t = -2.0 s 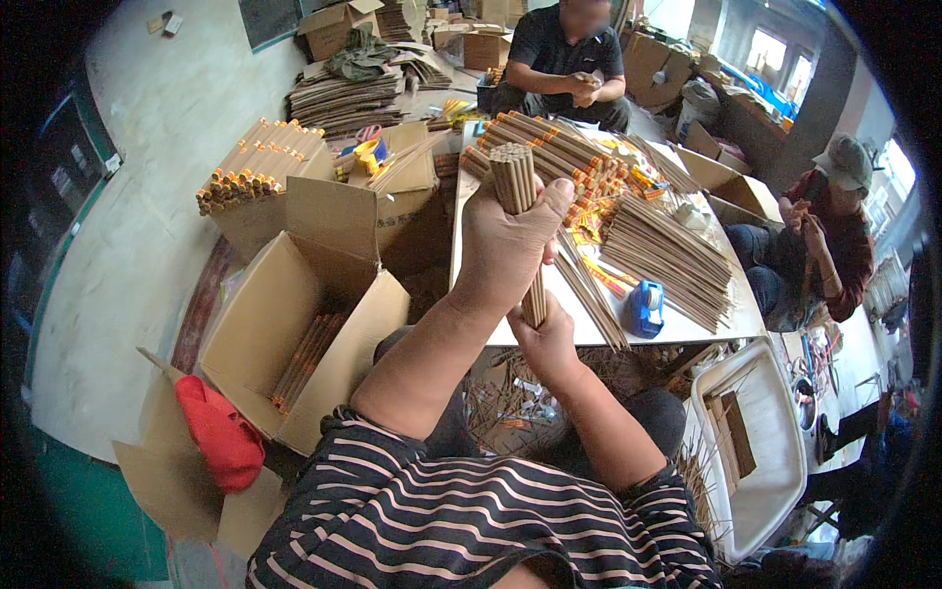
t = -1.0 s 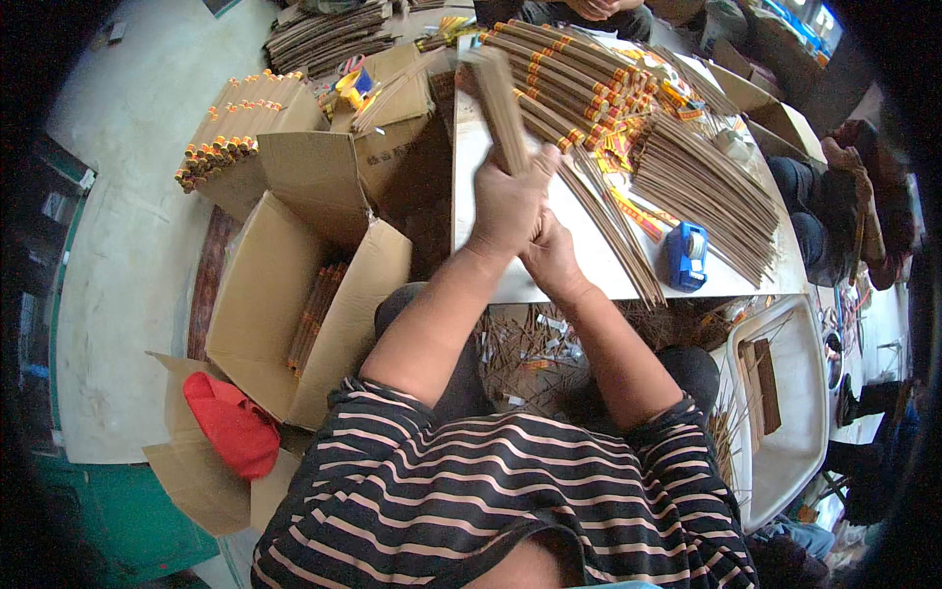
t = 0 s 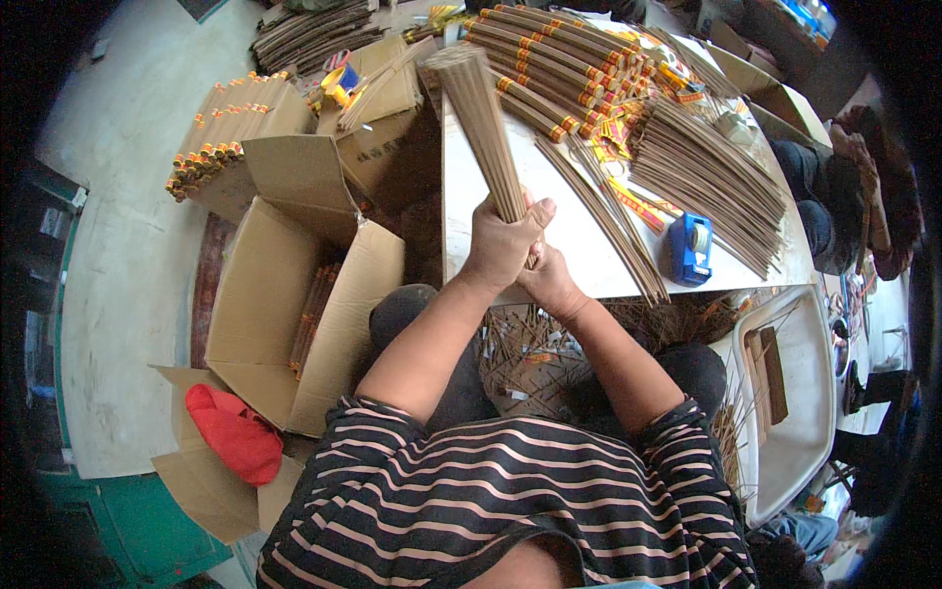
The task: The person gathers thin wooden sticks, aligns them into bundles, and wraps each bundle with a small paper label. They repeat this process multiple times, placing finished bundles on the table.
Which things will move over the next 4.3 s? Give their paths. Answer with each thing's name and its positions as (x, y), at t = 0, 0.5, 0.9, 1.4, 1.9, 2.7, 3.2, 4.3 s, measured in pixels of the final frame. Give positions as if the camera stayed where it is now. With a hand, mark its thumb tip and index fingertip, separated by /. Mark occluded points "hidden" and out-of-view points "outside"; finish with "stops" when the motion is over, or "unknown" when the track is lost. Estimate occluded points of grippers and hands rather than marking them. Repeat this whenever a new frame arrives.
bundle of thin wooden sticks: (496, 159) (521, 162) (503, 140) (496, 153) (676, 249) (676, 294) (704, 260) (590, 167)
left hand: (555, 206)/(534, 221) (562, 197)/(541, 210) (557, 194)/(537, 208) (555, 216)/(527, 243) (594, 362)/(605, 331) (539, 325)/(526, 295) (614, 314)/(606, 301) (575, 243)/(576, 231)
right hand: (502, 260)/(508, 239) (506, 249)/(507, 235) (502, 275)/(512, 277) (504, 331)/(506, 315) (610, 278)/(617, 289) (767, 242)/(753, 279) (688, 242)/(692, 267) (519, 180)/(537, 198)

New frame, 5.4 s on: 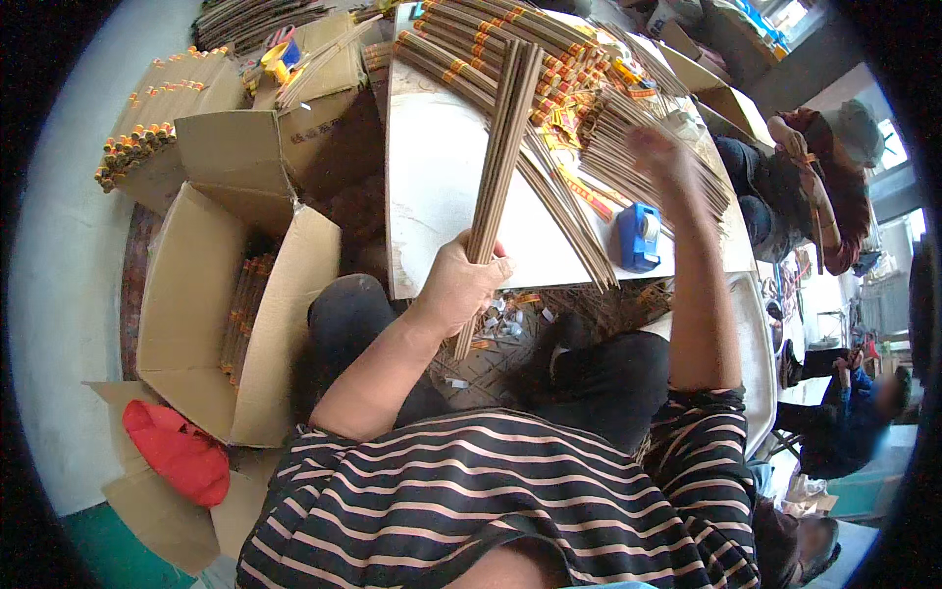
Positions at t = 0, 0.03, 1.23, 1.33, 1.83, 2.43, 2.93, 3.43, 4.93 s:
bundle of thin wooden sticks: (492, 199) (490, 199) (467, 202) (469, 202) (466, 201) (465, 204) (464, 201) (462, 196) (454, 217)
left hand: (515, 266)/(506, 265) (513, 263)/(503, 261) (498, 252)/(489, 250) (498, 252)/(489, 251) (495, 250)/(487, 251) stops
right hand: (652, 123)/(645, 123) (624, 155)/(622, 153) (584, 198)/(593, 196) (576, 204)/(586, 200) (574, 206)/(586, 199) (571, 210)/(580, 202) (599, 173)/(600, 167) (572, 133)/(579, 134) (574, 247)/(575, 244)

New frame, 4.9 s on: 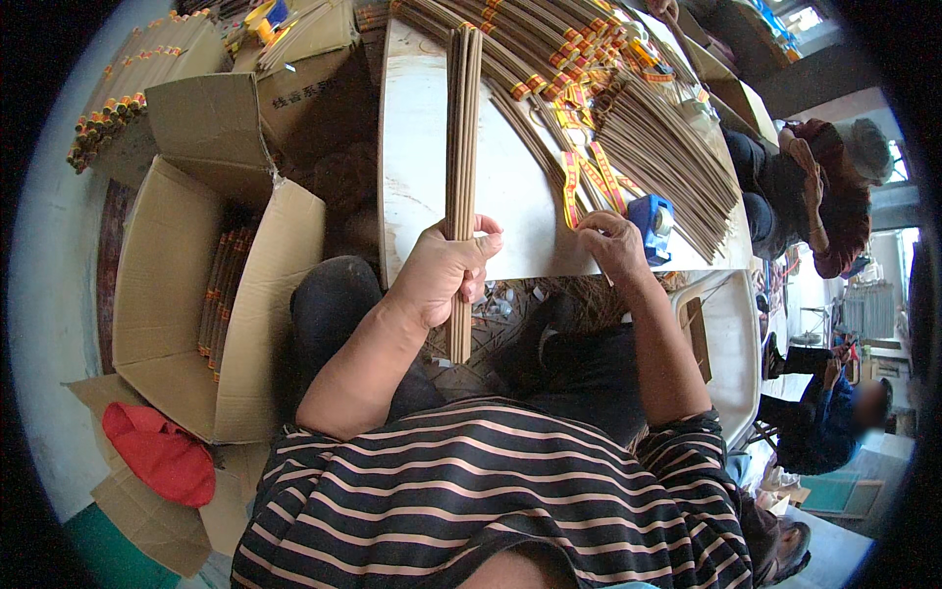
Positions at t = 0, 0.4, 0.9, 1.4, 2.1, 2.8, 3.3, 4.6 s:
bundle of thin wooden sticks: (461, 199) (467, 197) (476, 205) (527, 287) (540, 317) (535, 323) (523, 331) (536, 378)
red and yellow paper label: hidden (571, 185) (589, 196) (563, 340) (556, 346) (535, 341) (530, 342) (532, 385)
left hand: (501, 238)/(499, 234) (506, 241)/(503, 238) (511, 251)/(501, 251) (531, 338)/(521, 319) (535, 366)/(539, 331) (523, 365)/(524, 342) (517, 373)/(519, 353) (522, 373)/(527, 405)
right hand: (583, 234)/(583, 230) (560, 195)/(580, 183) (574, 186)/(574, 184) (554, 311)/(548, 309) (548, 332)/(545, 338) (533, 333)/(543, 348) (531, 338)/(535, 349) (533, 396)/(532, 380)

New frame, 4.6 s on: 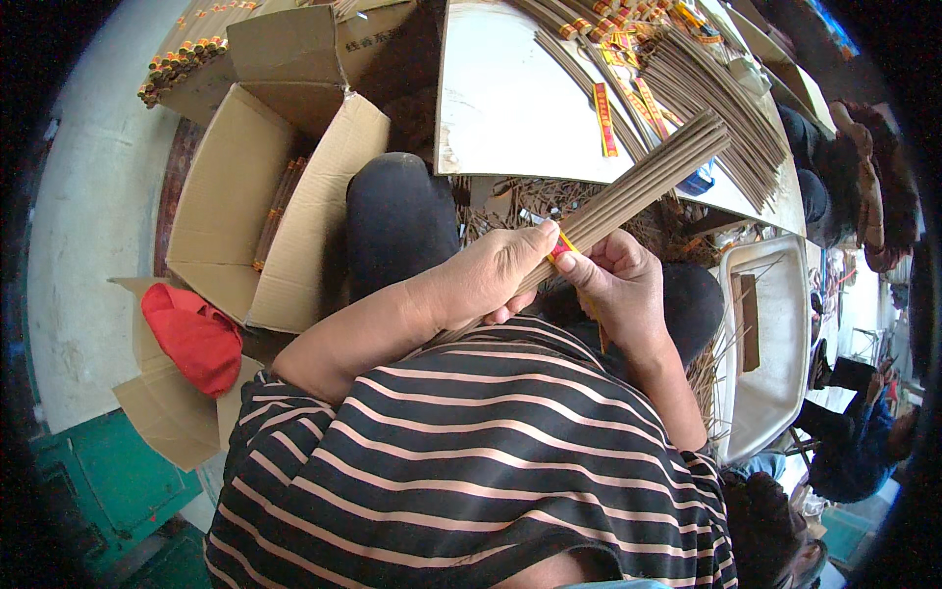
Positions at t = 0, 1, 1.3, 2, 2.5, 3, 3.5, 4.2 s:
bundle of thin wooden sticks: (565, 241) (579, 233) (588, 244) (603, 266) (610, 264) (603, 235) (603, 227) (614, 217)
red and yellow paper label: (561, 249) (569, 236) (578, 241) (588, 270) (595, 267) (572, 224) (568, 227) (587, 248)
left hand: (549, 224)/(557, 279) (567, 237)/(545, 249) (581, 247)/(564, 262) (589, 237)/(583, 307) (598, 238)/(601, 285) (589, 231)/(573, 283) (583, 237)/(591, 215) (586, 258)/(613, 195)
right hand: (560, 255)/(563, 250) (566, 255)/(567, 256) (572, 268)/(568, 248) (585, 292)/(581, 266) (592, 280)/(590, 237) (601, 239)/(600, 222) (597, 232)/(604, 218) (603, 223)/(606, 210)

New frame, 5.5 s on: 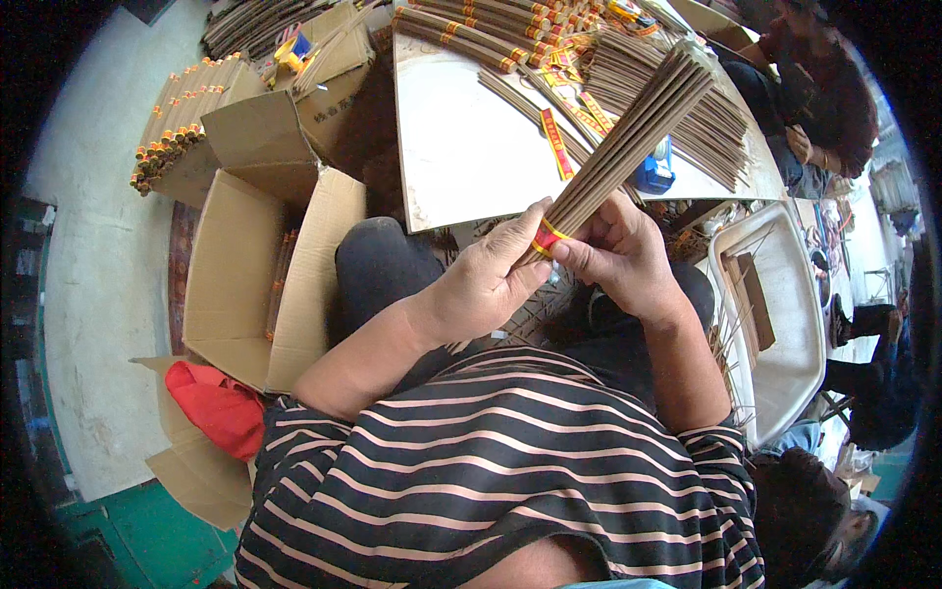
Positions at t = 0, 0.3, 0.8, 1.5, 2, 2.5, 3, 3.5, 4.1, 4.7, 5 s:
bundle of thin wooden sticks: (553, 233) (550, 239) (551, 228) (594, 136) (653, 118) (651, 120) (652, 121) (646, 106) (621, 168) (617, 175) (614, 177)
red and yellow paper label: (549, 239) (547, 245) (549, 231) (600, 141) (660, 120) (659, 121) (659, 121) (652, 108) (627, 170) (621, 179) (620, 178)
left hand: (548, 270)/(552, 199) (536, 267)/(565, 227) (537, 221)/(571, 224) (596, 132)/(606, 149) (659, 106)/(663, 121) (658, 106)/(662, 123) (659, 108)/(661, 124) (651, 97)/(657, 115) (617, 152)/(628, 174) (613, 163)/(628, 186) (613, 169)/(624, 193)
right hand: (558, 248)/(555, 208) (557, 255)/(559, 212) (549, 243)/(571, 217) (670, 168)/(673, 171) (656, 173)/(659, 180) (670, 192)/(669, 199) (660, 192)/(661, 201) (684, 195)/(682, 203) (642, 190)/(644, 196) (628, 190)/(635, 194) (620, 196)/(639, 203)

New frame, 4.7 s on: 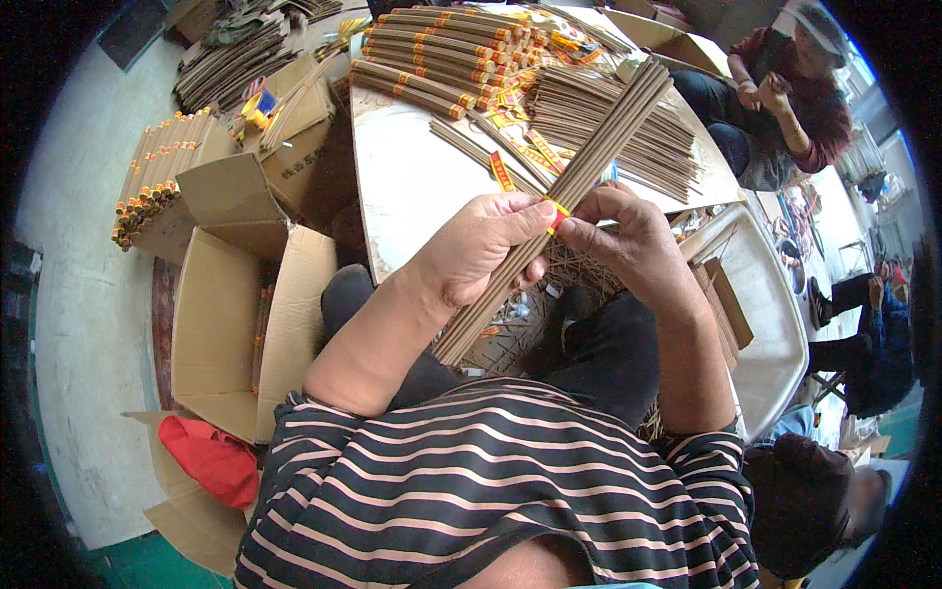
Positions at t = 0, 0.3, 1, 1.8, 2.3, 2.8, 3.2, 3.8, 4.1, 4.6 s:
bundle of thin wooden sticks: (552, 214) (550, 215) (544, 233) (549, 236) (542, 221) (553, 227) (551, 228) (555, 228) (496, 177) (456, 243)
red and yellow paper label: (556, 216) (556, 215) (545, 238) (548, 243) (542, 223) (553, 229) (556, 228) (557, 230) (502, 185) (459, 246)
left hand: (546, 203)/(564, 222) (547, 209)/(561, 228) (528, 216)/(560, 230) (519, 214)/(590, 218) (512, 194)/(551, 250) (539, 219)/(561, 236) (530, 210)/(563, 233) (525, 206)/(572, 240) (488, 162)/(514, 164) (344, 76)/(369, 102)
right hand: (563, 226)/(572, 228) (556, 233)/(578, 235) (544, 248)/(565, 243) (574, 245)/(533, 212) (574, 221)/(559, 195) (562, 217)/(536, 210) (560, 237)/(544, 214) (577, 221)/(536, 190) (475, 275)/(479, 254) (495, 326)/(500, 321)

